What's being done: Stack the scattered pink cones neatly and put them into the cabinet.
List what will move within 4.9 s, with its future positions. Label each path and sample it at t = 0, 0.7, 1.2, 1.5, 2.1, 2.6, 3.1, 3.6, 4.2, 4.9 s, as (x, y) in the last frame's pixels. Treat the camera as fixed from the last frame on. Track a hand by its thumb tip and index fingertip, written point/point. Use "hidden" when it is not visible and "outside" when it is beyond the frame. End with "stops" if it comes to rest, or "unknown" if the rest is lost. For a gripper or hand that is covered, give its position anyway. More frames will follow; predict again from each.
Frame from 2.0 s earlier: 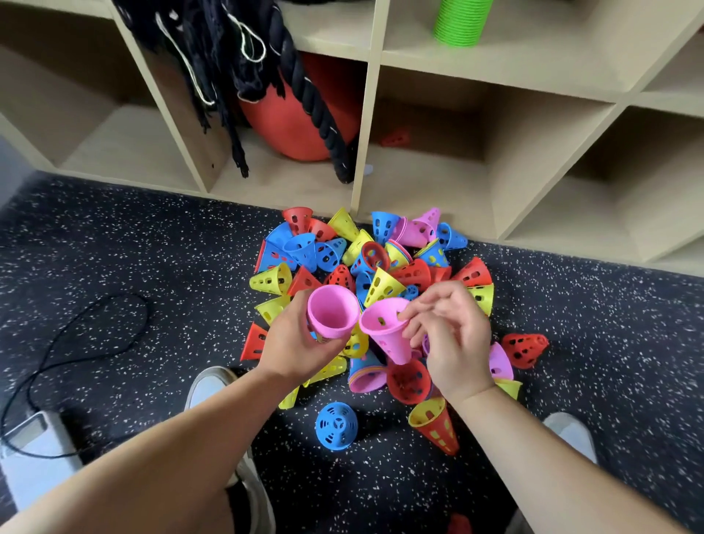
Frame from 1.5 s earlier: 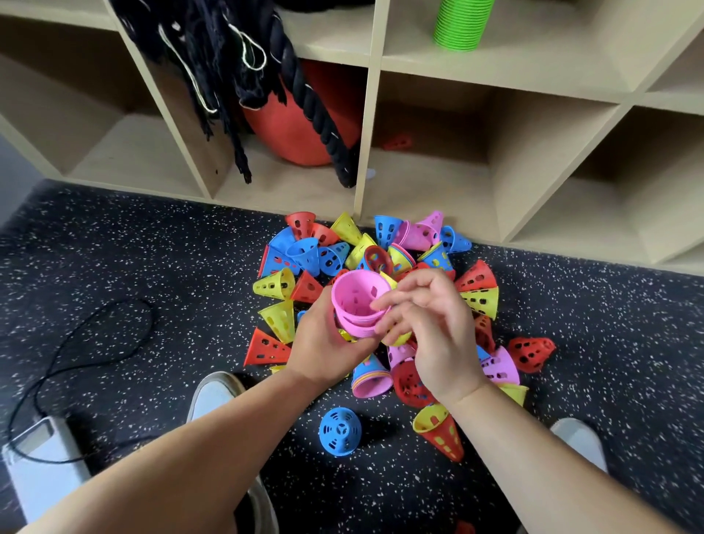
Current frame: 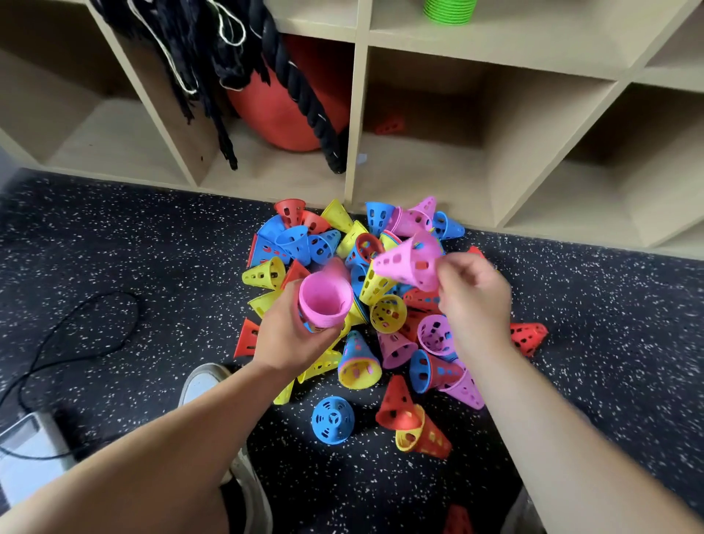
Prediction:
stack of pink cones: (326, 299) (357, 290) (348, 292) (345, 292) (360, 293) (327, 287) (331, 285) (330, 281) (342, 282) (342, 274)
pink perforated cone: (359, 361) (359, 361) (359, 361) (359, 361) (359, 361) (359, 361) (361, 363) (375, 337) (401, 238) hidden
blue perforated cone: (356, 348) (356, 348) (356, 348) (356, 348) (356, 348) (356, 348) (357, 351) (366, 331) (365, 380) (365, 380)
yellow perforated cone: (360, 374) (360, 374) (360, 374) (360, 374) (360, 374) (360, 374) (364, 371) (388, 339) (439, 233) (408, 286)
left hand: (342, 322)/(320, 287) (375, 314)/(351, 277) (365, 316)/(344, 277) (362, 315)/(338, 275) (378, 317)/(354, 278) (346, 310)/(320, 275) (349, 307)/(325, 272) (348, 302)/(323, 267) (362, 305)/(334, 272) (360, 295)/(335, 263)
right hand: (439, 262)/(435, 260) (423, 313)/(415, 317) (406, 329)/(397, 331) (418, 313)/(411, 319) (408, 252)/(392, 222) (378, 366)/(382, 354) (371, 364)/(374, 352) (399, 318)/(398, 317) (453, 233)/(443, 235) (428, 281)/(426, 287)

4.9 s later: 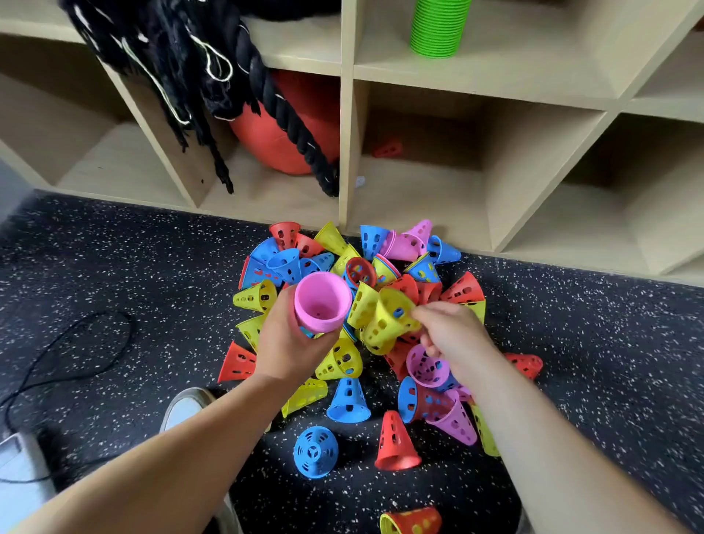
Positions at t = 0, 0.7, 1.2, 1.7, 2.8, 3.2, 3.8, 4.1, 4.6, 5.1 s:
stack of pink cones: (322, 303) (313, 284) (332, 303) (367, 336) (408, 343) (404, 349) (397, 342) (398, 343) (415, 337) (413, 322)
pink perforated cone: (427, 366) (427, 366) (427, 366) (438, 377) hidden hidden hidden hidden hidden hidden
pink perforated cone: (453, 421) (453, 421) (453, 421) (453, 421) (453, 421) (456, 424) (475, 370) (449, 324) (461, 384) outside
yellow perforated cone: (391, 316) (351, 367) stops
left hand: (341, 324)/(315, 291) (334, 304)/(306, 274) (351, 325)/(326, 293) (383, 360)/(358, 321) (428, 369)/(401, 328) (424, 374)/(397, 334) (411, 369)/(388, 328) (422, 369)/(392, 328) (443, 374)/(414, 328) (440, 346)/(407, 304)
right hand: (411, 311)/(409, 316) (385, 325)/(381, 333) (452, 342)/(444, 339) (451, 368)/(448, 354) (490, 342)/(486, 334) (486, 415)/(457, 400) (514, 345)/(502, 347) (503, 302)/(499, 295) (490, 301)/(478, 302) (553, 296)/(521, 293)

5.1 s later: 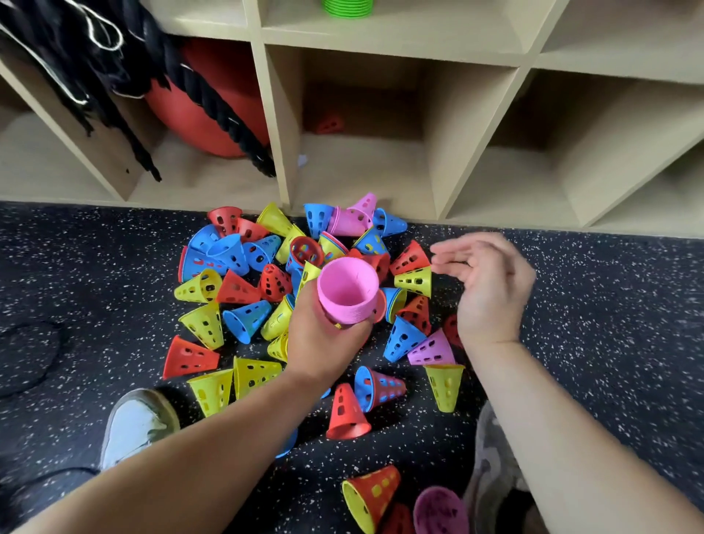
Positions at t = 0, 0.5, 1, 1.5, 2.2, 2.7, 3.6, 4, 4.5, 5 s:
stack of pink cones: (349, 291) (337, 306) (343, 309) (346, 301) (309, 265) (318, 243) (312, 202) (295, 207) (293, 210) (311, 226)
pink perforated cone: (432, 349) (432, 349) (448, 306) (342, 289) hidden hidden hidden hidden hidden hidden
pink perforated cone: (348, 221) (348, 221) (348, 221) (348, 221) (348, 221) (348, 221) (348, 221) (348, 221) (342, 216) (357, 154)
left hand: (376, 311)/(342, 274) (361, 329)/(330, 291) (365, 329)/(336, 298) (368, 322)/(337, 284) (328, 285)/(302, 252) (336, 260)/(313, 229) (331, 223)/(302, 191) (318, 225)/(289, 196) (317, 229)/(287, 198) (331, 244)/(303, 215)
right hand: (472, 249)/(443, 249) (473, 334)/(464, 328) (492, 283)/(475, 291) (387, 267)/(362, 277) (367, 208)/(359, 199) (368, 211)/(362, 207) (336, 162)/(337, 166) (347, 201)/(342, 187) (358, 209)/(344, 204) (393, 151)/(394, 126)

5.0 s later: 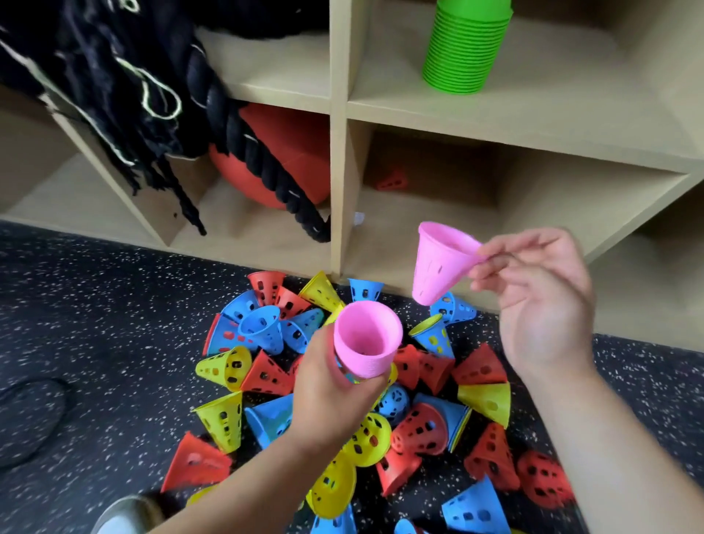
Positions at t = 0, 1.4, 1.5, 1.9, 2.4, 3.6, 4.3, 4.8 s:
stack of pink cones: (367, 339) (257, 350) (266, 351) (285, 346) (297, 353) (307, 356) (257, 478) (295, 486)
pink perforated cone: hidden (385, 333) (385, 333) (381, 326) (395, 317) hidden hidden hidden
red perforated cone: hidden (383, 336) (383, 336) (378, 328) (386, 332) hidden (398, 389) (398, 389)
left hand: (392, 368)/(360, 323) (293, 370)/(259, 344) (299, 371)/(268, 343) (314, 370)/(283, 338) (324, 379)/(294, 342) (332, 389)/(298, 338) (283, 503)/(249, 431) (318, 513)/(278, 431)
right hand: (501, 278)/(511, 249) (411, 344)/(407, 333) (409, 335)/(405, 322) (393, 337)/(394, 329) (399, 327)/(409, 331) (366, 358)/(374, 326) (399, 502)/(403, 440) outside/(422, 459)

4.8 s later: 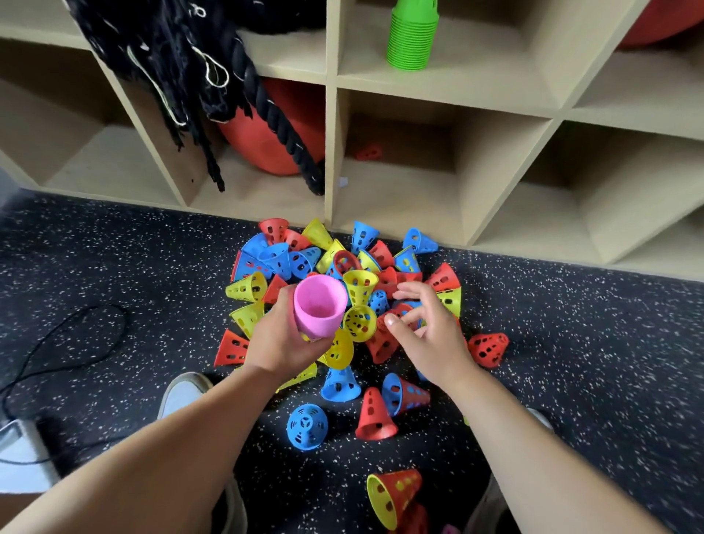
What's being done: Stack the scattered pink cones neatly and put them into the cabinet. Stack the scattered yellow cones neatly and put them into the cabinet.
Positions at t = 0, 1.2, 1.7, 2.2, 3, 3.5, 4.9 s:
stack of pink cones: (320, 306) (351, 251) (388, 163) (482, 53) (459, 57) (461, 62) (461, 62)
left hand: (333, 333)/(305, 287) (367, 274)/(337, 211) (379, 105)/(381, 108) (452, 46)/(470, 5) (460, 69)/(450, 67) (448, 70)/(444, 35) (315, 324)/(305, 290)
right hand: (387, 317)/(395, 286) (390, 245)/(373, 247) (426, 153)/(407, 156) outside (470, 33)/(494, 14) (478, 57)/(497, 29) (364, 300)/(370, 268)

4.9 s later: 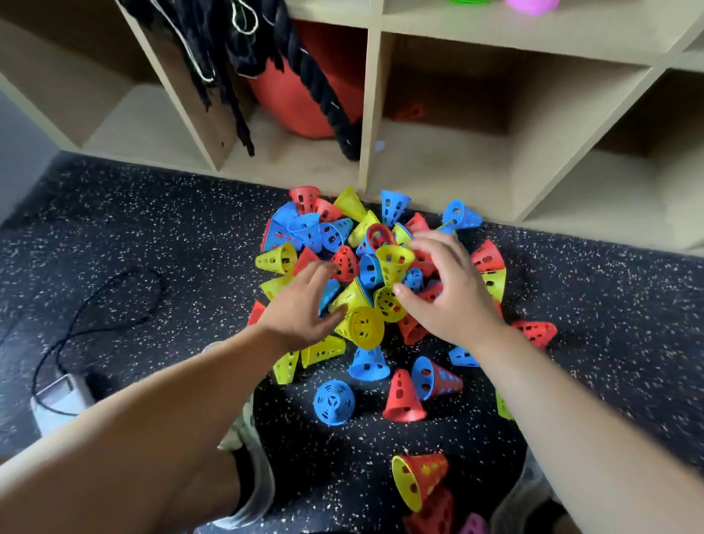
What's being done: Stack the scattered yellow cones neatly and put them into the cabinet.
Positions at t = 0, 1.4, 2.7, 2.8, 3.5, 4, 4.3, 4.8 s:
yellow perforated cone: (364, 327) (360, 286) (368, 282) (374, 283) (381, 284) (381, 282) (381, 277) (401, 275)
yellow perforated cone: (389, 304) (375, 264) hidden hidden hidden hidden hidden hidden
yellow perforated cone: hidden hidden (468, 290) (468, 292) (465, 281) (404, 251) hidden hidden
left hand: (347, 304)/(337, 266) (375, 308)/(342, 251) (383, 304)/(346, 250) (387, 306)/(350, 252) (394, 307)/(356, 251) (398, 301)/(357, 248) (396, 298)/(356, 245) (414, 297)/(377, 245)
right hand: (401, 283)/(409, 247) (395, 260)/(394, 253) (458, 292)/(476, 279) (469, 298)/(479, 289) (459, 289)/(457, 287) (417, 262)/(418, 253) (456, 265)/(459, 248) (500, 279)/(514, 273)

